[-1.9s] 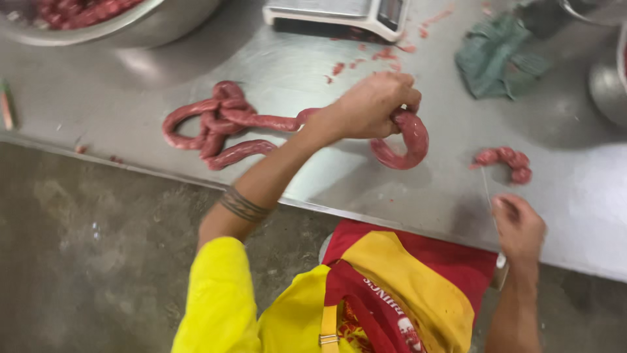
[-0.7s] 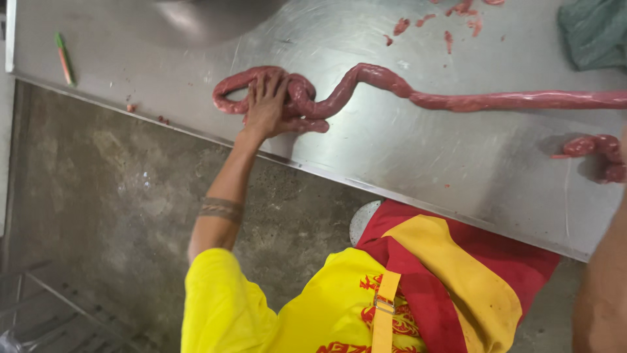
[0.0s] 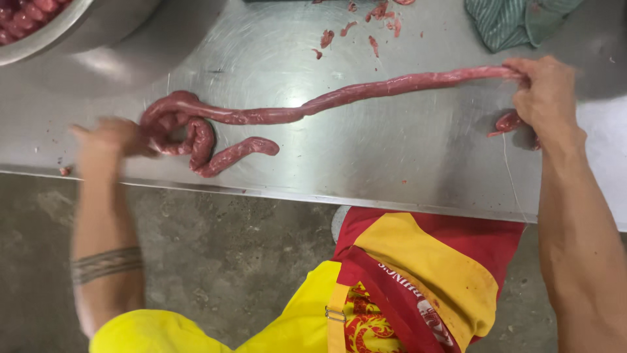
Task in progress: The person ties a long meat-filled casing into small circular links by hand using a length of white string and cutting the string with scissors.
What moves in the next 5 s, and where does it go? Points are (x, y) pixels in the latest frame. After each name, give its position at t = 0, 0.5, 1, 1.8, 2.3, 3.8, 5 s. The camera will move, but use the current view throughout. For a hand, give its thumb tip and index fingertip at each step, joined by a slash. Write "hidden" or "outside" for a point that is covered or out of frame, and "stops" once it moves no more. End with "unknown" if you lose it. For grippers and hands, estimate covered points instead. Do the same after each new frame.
long meat-filled casing: (265, 116) (281, 118) (261, 134) (285, 150) (275, 156) (269, 108) (296, 95)
left hand: (160, 140)/(141, 123) (275, 138)/(274, 122) (296, 133)/(295, 134) (285, 152)/(287, 145) (277, 154)/(274, 157) (284, 121)/(279, 91) (378, 93)/(386, 75)
right hand: (536, 84)/(518, 67) (502, 100)/(505, 86) (329, 146)/(315, 112) (295, 130)/(321, 139) (330, 110)/(350, 117) (415, 88)/(439, 76) (442, 126)/(451, 104)

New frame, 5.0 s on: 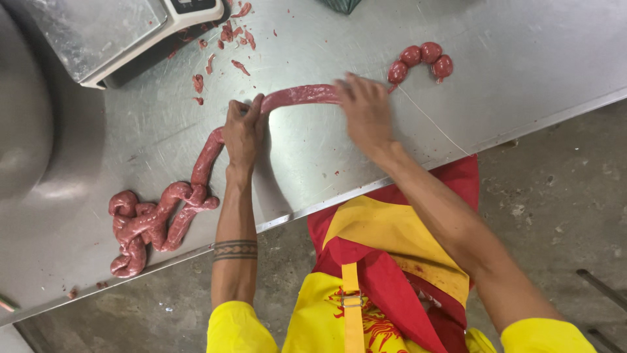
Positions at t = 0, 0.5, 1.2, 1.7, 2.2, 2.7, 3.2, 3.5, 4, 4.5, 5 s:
long meat-filled casing: (210, 152) (206, 153) (202, 159) (200, 156) (200, 156) (204, 158) (213, 148) (208, 147) (197, 159) (191, 166) (205, 159)
short chain of round sausage links: (421, 55) (421, 55) (421, 55) (421, 55) (419, 83) (425, 68) (404, 77) (381, 92) (370, 106) (368, 113) (368, 113)
length of white string: (433, 123) (433, 123) (433, 123) (428, 146) (436, 152) (418, 143) (480, 101) (480, 122) (442, 162) (357, 168) (386, 156)
left hand: (269, 112)/(263, 94) (358, 131)/(347, 84) (357, 113)/(360, 124) (411, 129)/(416, 129) (365, 136)/(366, 120) (350, 112)/(355, 119) (357, 103)/(354, 109) (350, 105)/(358, 111) (336, 130)/(336, 138) (366, 185)/(368, 178) (355, 135)/(341, 132)
right hand: (343, 106)/(338, 82) (383, 124)/(385, 115) (366, 139)/(369, 135) (449, 174)/(451, 169) (481, 186)/(472, 184) (465, 145)/(459, 124) (579, 129)/(565, 114) (592, 152)/(585, 148) (543, 199)/(534, 195) (376, 160)/(369, 160) (418, 164)/(411, 167)

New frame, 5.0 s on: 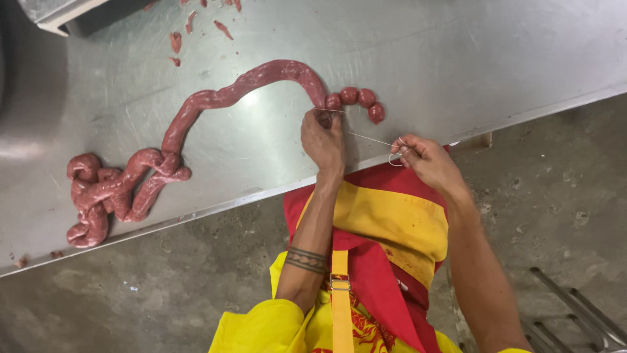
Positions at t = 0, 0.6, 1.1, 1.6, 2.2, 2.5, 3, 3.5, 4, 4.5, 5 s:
short chain of round sausage links: (358, 96) (358, 96) (346, 108) (326, 125) (326, 125) (326, 125) (320, 128) (301, 121) (301, 121) (307, 118) (311, 121)
length of white string: (370, 139) (374, 135) (382, 152) (367, 143) (385, 139) (391, 147) (366, 139) (333, 162) (379, 178) (330, 166) (358, 150)
left hand: (340, 117)/(326, 113) (330, 110)/(324, 106) (307, 124)/(309, 126) (286, 157)/(280, 160) (309, 141)/(294, 131) (298, 133)/(300, 135) (288, 134)/(292, 142) (284, 171)/(260, 157) (288, 158)/(272, 143) (281, 138)/(284, 142) (287, 146)/(286, 151)
right hand: (400, 150)/(394, 153) (411, 152)/(403, 153) (439, 167)/(429, 165) (431, 165)/(418, 158) (322, 165)/(327, 164) (342, 163)/(339, 161) (418, 157)/(399, 147) (378, 174)/(362, 166) (316, 169)/(303, 159) (379, 177)/(366, 171) (424, 162)/(409, 155)

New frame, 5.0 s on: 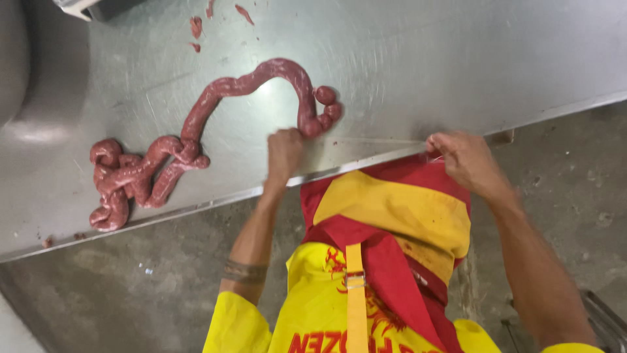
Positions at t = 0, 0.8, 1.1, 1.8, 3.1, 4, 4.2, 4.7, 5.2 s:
long meat-filled casing: (197, 117) (184, 116) (194, 120) (199, 110) (229, 87) (215, 115) (201, 97) (295, 130) (295, 112)
short chain of round sausage links: (330, 112) (333, 114) (333, 114) (331, 105) (334, 107) (362, 108) (428, 63) outside outside
length of white string: (377, 142) (399, 179) (421, 170) (394, 129) (521, 127) stops
left hand: (304, 137)/(302, 142) (305, 149)/(297, 139) (318, 145)/(318, 142) (307, 128)/(307, 132) (77, 43)/(71, 49) (212, 126)/(202, 124) (174, 112)/(163, 101) (294, 146)/(269, 118) (294, 123)/(284, 114)
right hand: (443, 157)/(428, 150) (323, 152)/(310, 142) (327, 150)/(345, 146) (426, 159)/(412, 152) (325, 125)/(333, 98) (363, 93)/(371, 87) (442, 62)/(448, 56) (483, 13)/outside (345, 35)/outside

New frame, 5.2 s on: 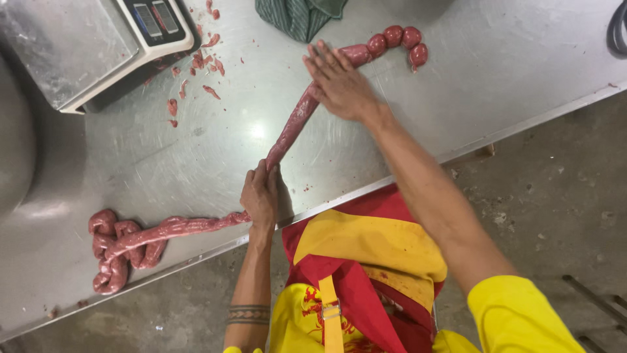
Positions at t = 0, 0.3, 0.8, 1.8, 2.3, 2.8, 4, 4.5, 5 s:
long meat-filled casing: (271, 165) (269, 180) (289, 163) (294, 164) (287, 161) (279, 170) (262, 192) (308, 197) (305, 189)
short chain of round sausage links: (402, 36) (402, 36) (402, 36) (402, 36) (402, 36) (402, 36) (402, 36) (406, 77) (407, 83)
length of white string: (362, 211) (362, 211) (493, 85) (443, 139) (412, 142) (412, 142) (412, 142) hidden hidden
black-handled scissors: (618, 29) (618, 29) (618, 29) (618, 29) outside (504, 136) hidden (626, 66) (626, 66)
left hand: (274, 172)/(266, 165) (345, 136)/(340, 117) (395, 71)/(378, 61) (379, 98)/(377, 94) (354, 122)/(345, 105) (361, 107)/(359, 112) (248, 138)/(230, 127) (313, 195)/(285, 165) (323, 171)/(314, 156)
right hand: (310, 93)/(305, 61) (444, 45)/(455, 46) (476, 157)/(478, 156) (487, 206)/(485, 207) outside (503, 136)/(462, 143) (521, 82)/(553, 54) (410, 87)/(419, 54) (346, 95)/(350, 64)

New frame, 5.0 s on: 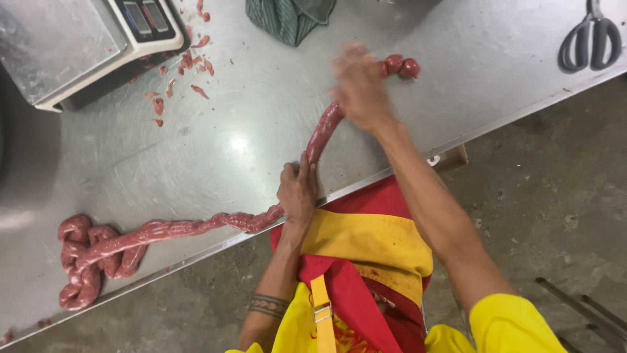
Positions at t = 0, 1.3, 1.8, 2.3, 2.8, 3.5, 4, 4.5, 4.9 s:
long meat-filled casing: (299, 186) (303, 192) (288, 203) (300, 199) (296, 200) (299, 200) (293, 198) (289, 207) (279, 206)
length of white string: hidden hidden (399, 169) (412, 123) (428, 195) (410, 127) (395, 183) (443, 215) (433, 185)
left hand: (315, 167)/(305, 153) (356, 113)/(347, 88) (352, 127)/(370, 114) (346, 134)/(329, 105) (345, 128)/(346, 112) (338, 144)/(340, 134) (338, 134)/(336, 130) (335, 138)/(337, 133) (331, 141)/(334, 131)
right hand: (334, 92)/(337, 61) (367, 134)/(367, 118) (534, 270)/(525, 254) (451, 88)/(467, 69) (546, 280)/(529, 267) (431, 80)/(431, 67) (508, 276)/(500, 245) (549, 285)/(543, 250) (566, 272)/(588, 248)

